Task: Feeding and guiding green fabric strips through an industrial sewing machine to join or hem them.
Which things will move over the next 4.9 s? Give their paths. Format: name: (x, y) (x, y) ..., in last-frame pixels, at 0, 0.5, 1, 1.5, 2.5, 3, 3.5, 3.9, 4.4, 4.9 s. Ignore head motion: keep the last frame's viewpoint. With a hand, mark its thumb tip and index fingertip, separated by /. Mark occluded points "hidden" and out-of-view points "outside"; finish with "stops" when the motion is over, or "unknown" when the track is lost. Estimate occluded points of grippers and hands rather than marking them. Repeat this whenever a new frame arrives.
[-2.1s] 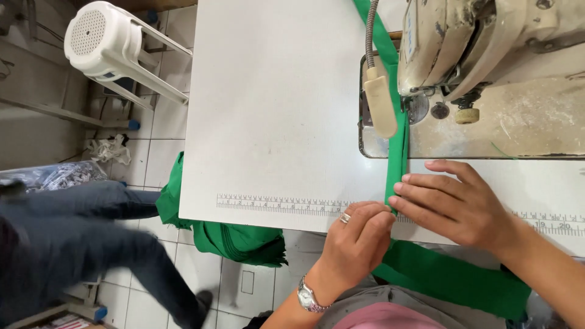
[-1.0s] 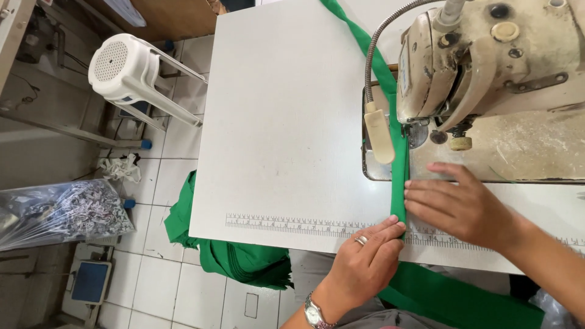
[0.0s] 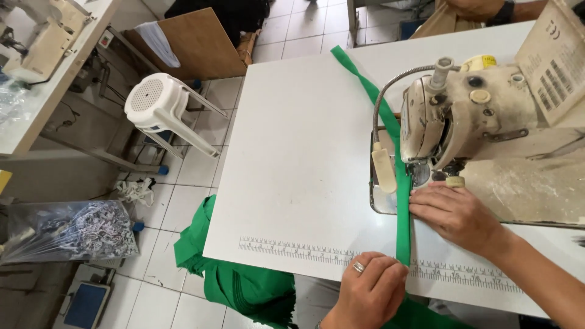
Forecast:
long green fabric strip: (403, 196) (400, 198) (406, 196) (411, 212) (403, 224) (401, 218) (403, 216) (403, 199) (401, 177) (399, 172)
left hand: (403, 271)/(404, 271) (398, 265)/(403, 264) (394, 232)/(400, 230) (407, 185)/(410, 188) (402, 187)/(407, 195) (399, 185)/(405, 190) (395, 200)/(404, 196) (407, 215)/(397, 200) (408, 216)/(408, 201) (409, 192)/(408, 176)
right hand: (416, 212)/(408, 207) (414, 258)/(398, 246) (422, 262)/(412, 251) (423, 257)/(412, 248) (416, 262)/(407, 251) (415, 255)/(403, 241) (415, 248)/(407, 243) (408, 244)/(404, 242) (411, 250)/(403, 243) (410, 217)/(404, 214)

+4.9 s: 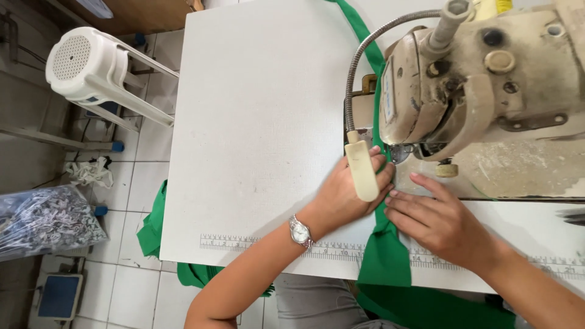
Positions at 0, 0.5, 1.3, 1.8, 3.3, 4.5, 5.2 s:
long green fabric strip: (382, 163) (384, 158) (383, 170) (380, 196) (372, 209) (360, 206) (380, 189)
left hand: (394, 186)/(392, 166) (390, 197)/(388, 190) (390, 191)/(373, 192) (373, 254)/(367, 243) (342, 248)/(335, 237) (345, 255)/(346, 247) (364, 263)/(365, 263)
right hand: (395, 217)/(388, 214) (393, 214)/(392, 209) (396, 184)/(389, 183) (399, 227)/(404, 216) (374, 258)/(363, 257) (363, 242)/(364, 228) (387, 213)/(382, 207)

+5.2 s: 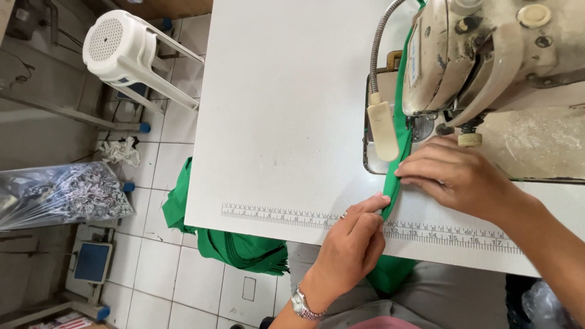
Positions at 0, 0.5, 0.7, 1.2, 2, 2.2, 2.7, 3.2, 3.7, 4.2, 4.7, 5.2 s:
long green fabric strip: (399, 157) (404, 140) (404, 143) (404, 150) (404, 143) (406, 141) (406, 142) (409, 144) (411, 145) (412, 147) (412, 129) (407, 135)
left hand: (378, 225)/(379, 226) (377, 224)/(379, 220) (382, 227)/(382, 224) (394, 233)/(395, 232) (386, 226)/(387, 227) (382, 223)/(385, 222) (385, 222)/(387, 220) (387, 219)/(390, 217) (405, 221)/(406, 225) (409, 213)/(410, 203) (412, 164)/(407, 171) (397, 169)/(402, 175)
right hand: (404, 182)/(399, 177) (401, 181)/(399, 177) (404, 185)/(399, 179) (412, 207)/(408, 205) (418, 164)/(401, 162) (414, 162)/(400, 162) (408, 178)/(404, 175) (414, 170)/(398, 170) (426, 185)/(410, 182) (426, 206)/(419, 195) (425, 204)/(419, 197) (420, 212)/(409, 207)

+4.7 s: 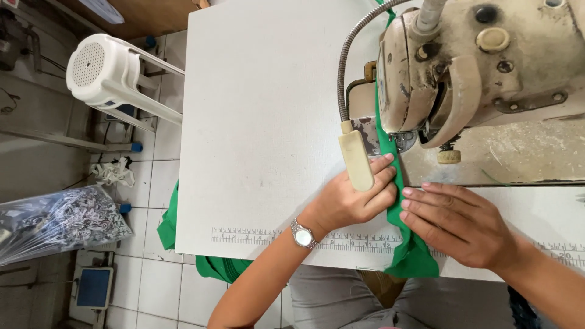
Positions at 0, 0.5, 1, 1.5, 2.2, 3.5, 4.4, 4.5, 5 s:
long green fabric strip: (388, 146) (387, 149) (382, 135) (386, 140) (382, 144) (396, 180) (401, 211) (398, 208) (377, 196)
left hand: (392, 183)/(388, 189) (380, 184)/(385, 192) (393, 177)/(399, 159) (392, 172)/(390, 163) (396, 197)/(393, 182) (383, 101)/(384, 73) (377, 307)/(381, 273) (370, 299)/(369, 276) (337, 268)/(355, 266)
right hand: (408, 223)/(402, 217) (406, 228)/(395, 224) (400, 229)/(388, 225) (402, 215)/(395, 212) (398, 214)/(394, 211) (401, 163)/(396, 165) (401, 282)/(400, 271) (400, 283)/(396, 276) (365, 274)/(357, 271)

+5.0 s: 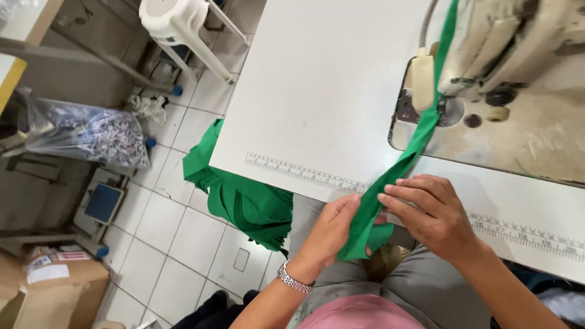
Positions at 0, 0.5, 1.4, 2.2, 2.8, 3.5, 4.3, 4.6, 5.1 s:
long green fabric strip: (420, 139) (410, 136) (399, 120) (423, 137) (435, 124) (434, 123) (434, 119) (437, 115) (434, 106)
left hand: (361, 196)/(377, 201) (344, 203)/(349, 197) (341, 187)/(343, 180) (393, 170)/(404, 168) (416, 167)/(409, 170) (414, 167)/(411, 176) (421, 173)/(422, 178) (421, 157)/(420, 160) (436, 142)/(426, 141)
right hand: (387, 203)/(381, 198) (376, 200)/(366, 197) (359, 181)/(358, 183) (413, 216)/(400, 209) (421, 218)/(414, 218) (420, 222)/(410, 218) stops

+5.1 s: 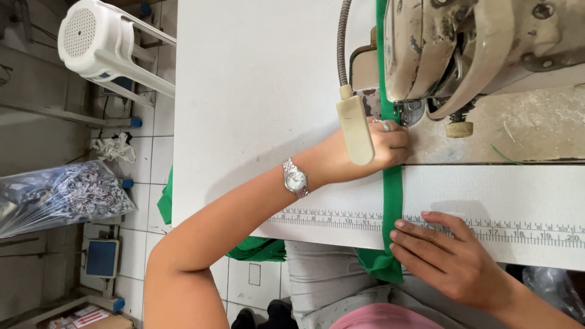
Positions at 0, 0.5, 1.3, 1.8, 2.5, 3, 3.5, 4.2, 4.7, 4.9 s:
long green fabric strip: (388, 111) (388, 116) (381, 99) (390, 110) (387, 101) (386, 108) (387, 107) (389, 107) (387, 105) (387, 99)
left hand: (401, 148)/(390, 151) (393, 167)/(400, 156) (390, 150)/(402, 137) (392, 145)/(392, 142) (399, 154)/(397, 136) (395, 148)/(392, 145) (401, 163)/(401, 143) (398, 146)/(398, 144) (397, 144)/(402, 139) (394, 140)/(404, 132)
right hand: (403, 255)/(392, 247) (401, 256)/(391, 249) (401, 241)/(389, 232) (400, 222)/(392, 219) (400, 211)/(391, 207) (403, 197)/(396, 194) (402, 186)/(397, 187) (406, 173)/(400, 168) (404, 165)/(399, 163) (403, 156)/(398, 157)

